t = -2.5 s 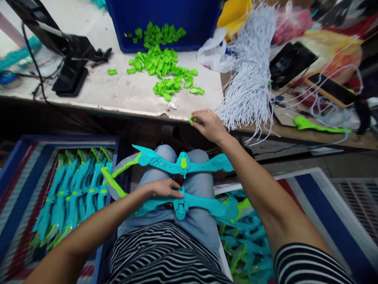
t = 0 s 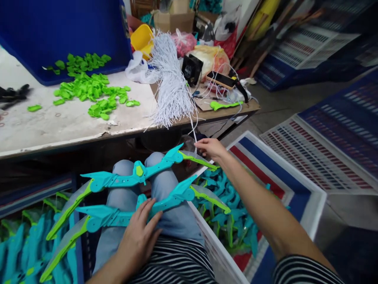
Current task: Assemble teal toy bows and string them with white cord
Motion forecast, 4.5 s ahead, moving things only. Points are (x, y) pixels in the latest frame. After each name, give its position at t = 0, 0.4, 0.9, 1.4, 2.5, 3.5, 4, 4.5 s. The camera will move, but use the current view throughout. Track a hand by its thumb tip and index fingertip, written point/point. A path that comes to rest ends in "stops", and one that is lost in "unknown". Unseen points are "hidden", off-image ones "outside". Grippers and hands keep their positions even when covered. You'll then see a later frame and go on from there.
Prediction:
teal and green toy bow: (144, 210) (140, 214) (140, 214) (143, 215) (139, 222) stops
white cord: (193, 130) (219, 166) (218, 169) (209, 172) (178, 233) (81, 274) stops
white cord: (195, 129) (218, 162) hidden hidden (219, 196) (204, 177) (212, 175) (189, 173)
left hand: (155, 225)/(163, 213) (205, 229)/(208, 226) (212, 218)/(215, 221) (227, 219)/(223, 224) outside (191, 181)/(192, 182) (210, 177)/(212, 178) (170, 171)/(170, 176)
right hand: (191, 140)/(196, 146) (234, 213)/(233, 214) (233, 219)/(230, 220) (228, 220)/(225, 221) (230, 215)/(231, 219) (219, 171)/(218, 174) (215, 172)/(214, 175) (212, 176)/(218, 165)

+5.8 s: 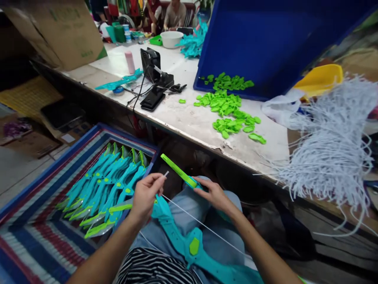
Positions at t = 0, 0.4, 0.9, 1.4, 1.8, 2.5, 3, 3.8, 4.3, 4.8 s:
teal and green toy bow: (227, 217) (223, 213) (224, 214) (223, 214) (223, 214) (228, 222) (262, 240) (242, 231) (237, 231) (227, 228)
white cord: (207, 227) (195, 210) (194, 208) (193, 207) (193, 206) (174, 150) (180, 166) (174, 161) (173, 165) (162, 190)
left hand: (167, 177)/(167, 180) (162, 161)/(163, 164) (165, 161)/(167, 164) (167, 158)/(165, 158) (169, 157)/(167, 156) (167, 163)/(168, 162) (172, 155)/(167, 153) (175, 153)/(173, 156) (172, 159)/(172, 160) (140, 188)/(143, 187)
right hand: (194, 188)/(190, 177) (195, 188)/(191, 177) (195, 188)/(191, 178) (195, 188)/(191, 178) (191, 175)/(188, 167) (189, 138)/(189, 142) (169, 166)/(167, 168) (174, 157)/(170, 153) (176, 159)/(171, 162) (172, 174)/(167, 173)

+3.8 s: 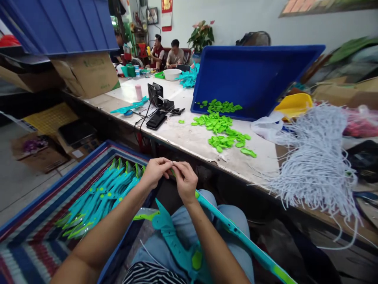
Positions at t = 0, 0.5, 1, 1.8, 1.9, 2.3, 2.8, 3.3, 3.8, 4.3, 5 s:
teal and green toy bow: (196, 262) (196, 262) (196, 262) (195, 283) outside outside outside outside outside (181, 281) (151, 212)
teal and green toy bow: (230, 226) (227, 228) (221, 228) (211, 234) stops
white cord: (149, 253) (149, 253) (149, 253) (134, 275) (133, 283) (135, 273) (136, 271) (137, 269) (141, 267) (139, 265) (137, 181)
white cord: (173, 166) (173, 170) (164, 193) (157, 214) (157, 214) (157, 214) (157, 214) (157, 214) (157, 214) hidden hidden
left hand: (175, 163)/(173, 166) (173, 169)/(173, 170) (144, 195)/(147, 194) (123, 223)/(121, 228) (121, 218)/(121, 221) (127, 206)/(129, 209) (130, 202)/(130, 205) (130, 200)/(130, 203) (131, 199)/(134, 194) (131, 198)/(134, 195) (145, 177)/(148, 180)
right hand: (174, 167)/(170, 163) (175, 169)/(172, 171) (173, 183)/(168, 182) (140, 221)/(139, 209) (143, 223)/(142, 210) (146, 221)/(145, 208) (147, 220)/(147, 207) (147, 220)/(147, 207) (147, 220)/(146, 208) (134, 195)/(134, 198) (141, 189)/(141, 186)

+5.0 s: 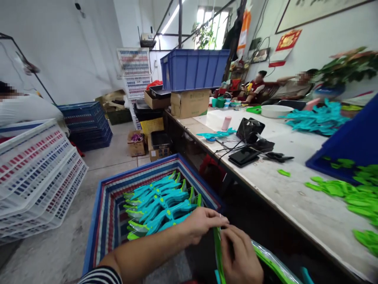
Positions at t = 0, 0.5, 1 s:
teal and green toy bow: (220, 270) (218, 260) outside
white cord: (222, 221) (219, 226) outside
left hand: (228, 221)/(228, 226) (223, 221)/(218, 221) (222, 225)/(218, 226)
right hand: (227, 234)/(224, 228) (220, 228)/(219, 223) (221, 228)/(215, 224)

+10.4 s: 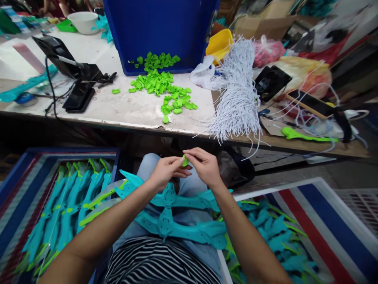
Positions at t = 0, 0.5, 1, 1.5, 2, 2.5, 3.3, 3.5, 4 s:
teal and green toy bow: (169, 197) (167, 195) (173, 178) stops
teal and green toy bow: (166, 223) (166, 223) (166, 223) (166, 223) (166, 223) (169, 218) (172, 216) (173, 212) (169, 227)
small green plastic cap: (185, 161) (189, 173) (174, 180) (173, 180) (174, 175) stops
small green plastic cap: (166, 119) (166, 119) (166, 119) (166, 119) (166, 118) (175, 166) (172, 217) (173, 213) (169, 224)
left hand: (185, 155)/(186, 162) (172, 188)/(170, 185) (176, 173)/(172, 176) (177, 175)/(173, 176) (175, 171)/(174, 170) (170, 213)/(168, 214) (178, 213)/(176, 211) (177, 209)/(175, 208) (172, 208)/(173, 199)
right hand: (186, 153)/(181, 153) (189, 176)/(187, 170) (175, 184)/(172, 180) (172, 181)/(172, 167) (167, 127)/(165, 123) (172, 170)/(172, 165) (173, 219)/(172, 210) (172, 216)/(174, 201) (172, 113)/(168, 109)

